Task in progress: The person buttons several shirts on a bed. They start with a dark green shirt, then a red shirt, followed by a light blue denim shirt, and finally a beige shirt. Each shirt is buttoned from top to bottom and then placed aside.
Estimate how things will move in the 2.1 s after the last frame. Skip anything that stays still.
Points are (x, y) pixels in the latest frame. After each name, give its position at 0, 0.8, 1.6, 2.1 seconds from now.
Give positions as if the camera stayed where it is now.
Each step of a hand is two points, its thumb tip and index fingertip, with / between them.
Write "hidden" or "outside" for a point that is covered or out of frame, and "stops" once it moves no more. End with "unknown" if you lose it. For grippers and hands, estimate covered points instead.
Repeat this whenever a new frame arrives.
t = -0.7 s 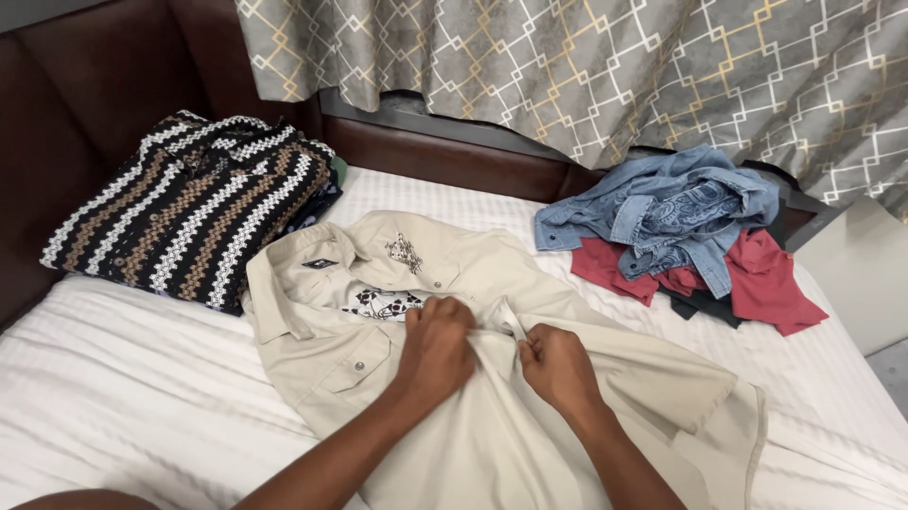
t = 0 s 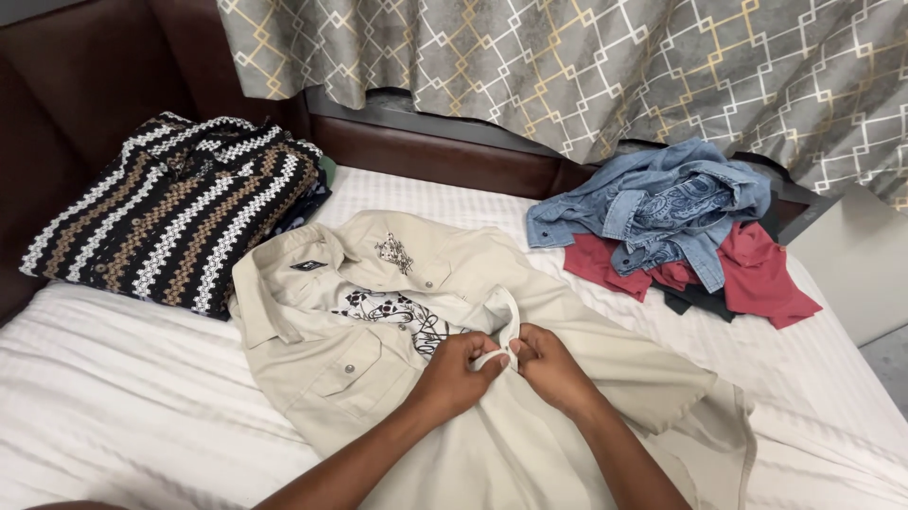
left hand: (506, 360)/(500, 360) (413, 309)/(419, 297) (460, 361)/(470, 348) (480, 356)/(476, 344)
right hand: (510, 342)/(505, 353) (525, 358)/(520, 359) (487, 356)/(492, 348) (495, 346)/(494, 352)

